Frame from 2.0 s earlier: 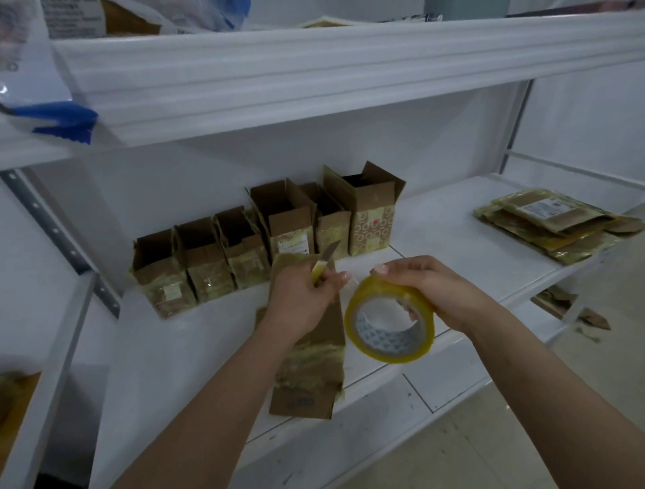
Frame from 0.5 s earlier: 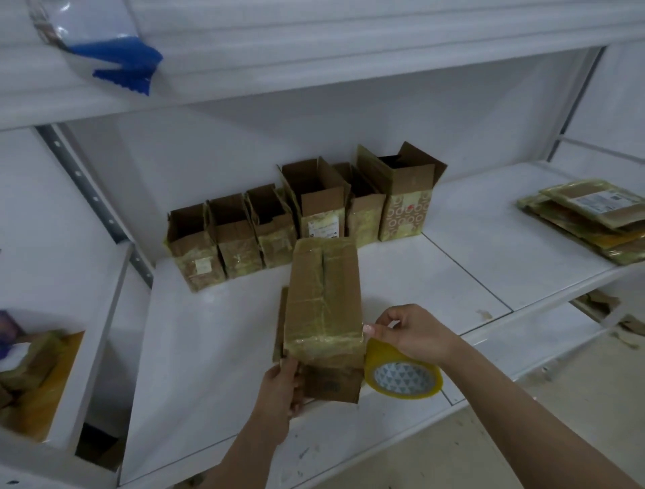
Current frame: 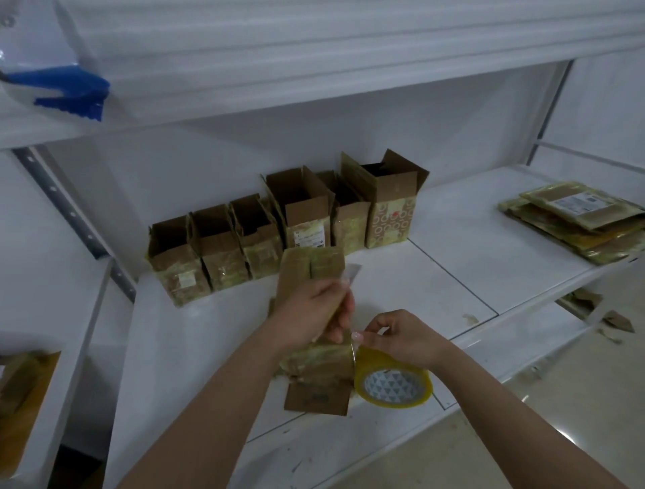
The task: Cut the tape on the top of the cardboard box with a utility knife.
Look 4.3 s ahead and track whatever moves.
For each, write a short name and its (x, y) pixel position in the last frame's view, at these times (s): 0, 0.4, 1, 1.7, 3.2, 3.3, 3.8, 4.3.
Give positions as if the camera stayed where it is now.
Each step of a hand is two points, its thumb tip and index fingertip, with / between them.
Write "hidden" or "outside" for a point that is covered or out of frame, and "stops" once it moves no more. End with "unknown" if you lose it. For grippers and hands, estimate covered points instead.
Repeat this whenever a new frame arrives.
yellow tape roll: (392, 377) (399, 377) (445, 374) (450, 397) (453, 345) (455, 341) (425, 333) (383, 346)
yellow utility knife: (341, 290) (339, 299) (373, 333) (347, 300) hidden hidden (292, 329) (311, 283)
narrow taped cardboard box: (314, 331) (316, 330) (321, 329) (320, 328) (322, 346) (325, 355) (305, 337) (299, 337)
left hand: (345, 279)/(350, 313) (346, 284)/(349, 315) (377, 328)/(362, 350) (359, 305)/(353, 318) (403, 338)/(366, 304) (386, 346)/(374, 311) (296, 354)/(326, 322) (350, 281)/(335, 299)
right hand: (350, 332)/(363, 341) (380, 341)/(376, 332) (399, 329)/(395, 338) (410, 347)/(410, 358) (427, 287)/(421, 298) (429, 283)/(422, 291) (396, 277)/(385, 283) (355, 285)/(352, 273)

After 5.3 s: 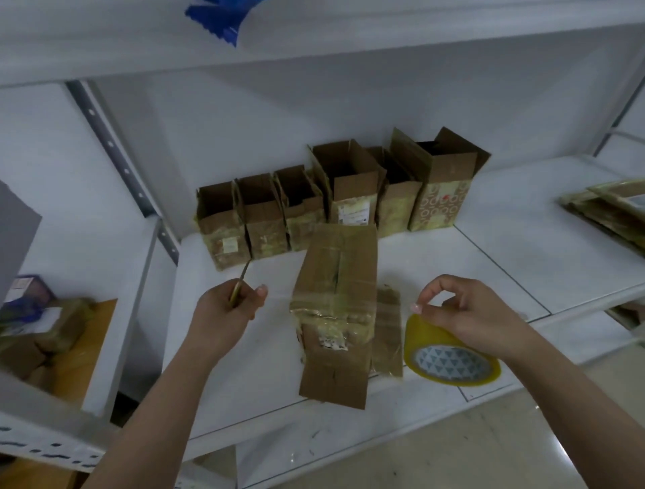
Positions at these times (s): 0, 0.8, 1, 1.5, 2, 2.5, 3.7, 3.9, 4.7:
yellow tape roll: (450, 353) (408, 369) (411, 369) (425, 377) (461, 382) (450, 396) (466, 384) (462, 363) (442, 297)
yellow utility knife: (237, 289) (255, 322) (288, 313) (377, 287) (398, 321) (384, 295) (396, 286) (398, 284) (273, 269)
narrow taped cardboard box: (340, 313) (340, 313) (340, 313) (344, 311) (354, 309) (349, 310) (338, 309) stops
left hand: (263, 282)/(255, 306) (278, 310)/(267, 330) (323, 249)/(323, 283) (380, 280)/(372, 311) (398, 317)/(377, 335) (392, 312)/(370, 311) (387, 312)/(364, 305) (444, 287)/(403, 293) (285, 258)/(289, 264)
right hand: (407, 306)/(419, 308) (373, 327)/(387, 330) (378, 324)/(388, 328) (388, 337)/(385, 322) (416, 327)/(411, 344) (413, 333)/(415, 361) (437, 319)/(429, 335) (436, 299)/(426, 319) (449, 297)/(448, 276)

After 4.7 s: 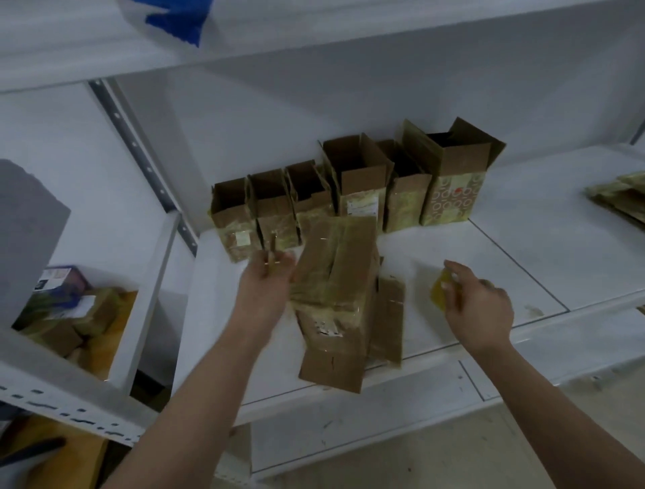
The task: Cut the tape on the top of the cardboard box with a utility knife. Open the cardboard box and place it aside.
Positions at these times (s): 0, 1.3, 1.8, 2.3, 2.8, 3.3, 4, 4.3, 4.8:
yellow tape roll: (445, 289) (418, 294) stops
yellow utility knife: (270, 257) (232, 336) stops
narrow taped cardboard box: (340, 300) (326, 300) (324, 302) (303, 359) (308, 355) (306, 344) (305, 337) (304, 341) (314, 339)
left hand: (286, 248)/(290, 255) (315, 308)/(317, 290) (318, 310)/(317, 278) (292, 257)/(327, 251) (316, 266)/(320, 253) (296, 243)/(296, 243) (321, 264)/(316, 234) (323, 273)/(315, 257) (314, 260)/(328, 255)
right hand: (453, 289)/(453, 268) (340, 322)/(344, 291) (342, 315)/(345, 285) (350, 295)/(347, 267) (343, 282)/(339, 262) (397, 238)/(340, 229) (345, 275)/(346, 243) (345, 279)/(344, 258) (345, 271)/(340, 259)

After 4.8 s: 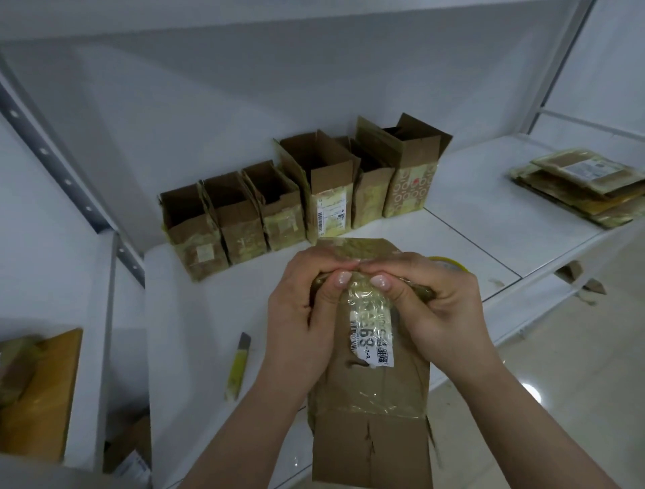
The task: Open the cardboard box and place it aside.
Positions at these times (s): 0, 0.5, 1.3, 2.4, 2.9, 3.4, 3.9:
narrow taped cardboard box: (370, 353) (339, 342) (348, 276) (349, 312) (359, 326) (354, 334) (365, 341)
left hand: (340, 266)/(356, 258) (347, 267)/(338, 260) (337, 277)/(336, 274) (349, 333)/(331, 294) (307, 263)/(338, 241) (347, 260)/(342, 247) (320, 241)/(329, 236)
right hand: (375, 273)/(363, 261) (400, 289)/(377, 233) (353, 280)/(404, 231) (371, 339)/(381, 291) (400, 287)/(393, 251) (391, 276)/(385, 248) (433, 236)/(379, 229)

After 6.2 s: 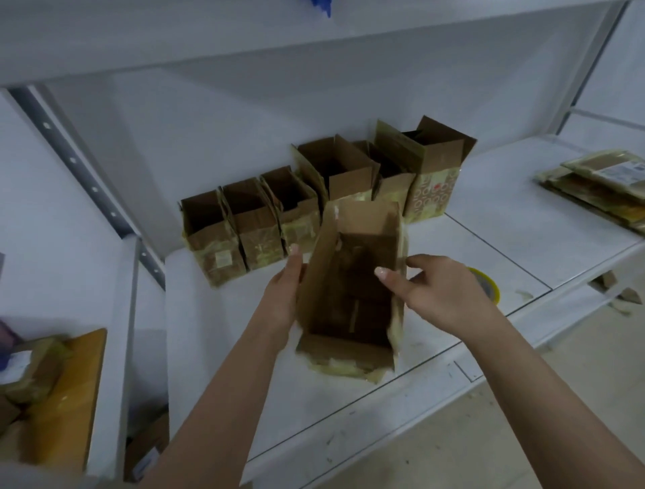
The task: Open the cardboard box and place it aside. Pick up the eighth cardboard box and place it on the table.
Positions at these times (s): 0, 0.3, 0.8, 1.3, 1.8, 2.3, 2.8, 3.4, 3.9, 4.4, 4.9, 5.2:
narrow taped cardboard box: (353, 290) (348, 294) (439, 228) (562, 206) (527, 204) (481, 180) (445, 166) (463, 151) (469, 159) stops
cardboard box with large white shipping label: (615, 172) (615, 172) (615, 172) (615, 172) (615, 172) (615, 172) (615, 172) (615, 172) (617, 176) (590, 195) (618, 174) (629, 176)
left hand: (299, 240)/(334, 261) (324, 279)/(326, 288) (424, 231)/(420, 242) (561, 187)/(564, 195) (546, 183)/(533, 191) (442, 161)/(436, 142) (429, 156)/(431, 146) (526, 162)/(523, 147) (643, 173)/(623, 166) (620, 197)/(572, 185) (636, 187)/(612, 180) (609, 167)/(594, 174)
right hand: (373, 264)/(396, 267) (344, 308)/(379, 301) (465, 259)/(477, 236) (621, 209)/(617, 185) (572, 202)/(569, 179) (523, 168)/(527, 166) (480, 155)/(485, 151) (564, 169)/(567, 151) outside outside outside outside

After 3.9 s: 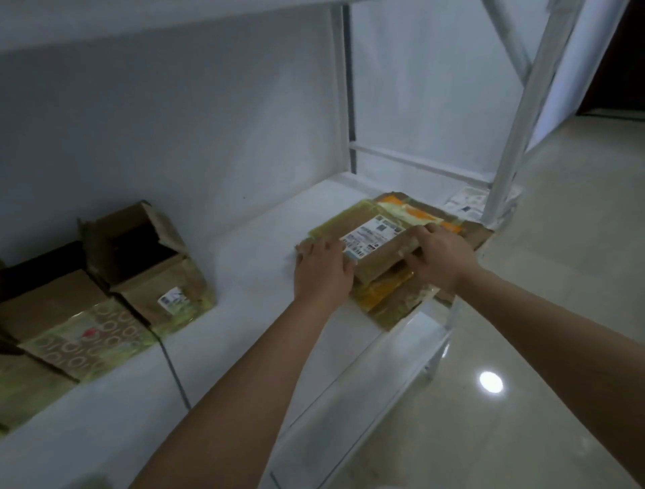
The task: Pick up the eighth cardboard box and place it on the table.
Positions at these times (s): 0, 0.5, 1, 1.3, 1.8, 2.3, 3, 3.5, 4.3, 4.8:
cardboard box with large white shipping label: (368, 238) (367, 251) (373, 232) (355, 251) (275, 367) outside outside outside outside outside
left hand: (351, 257)/(339, 244) (364, 271)/(320, 260) (363, 266)/(348, 253) (295, 267)/(293, 271) (121, 440)/(128, 411) outside unknown
right hand: (403, 250)/(407, 231) (403, 235)/(425, 221) (397, 231)/(432, 194) (371, 292)/(440, 228) (350, 380)/(322, 345) outside outside outside outside outside

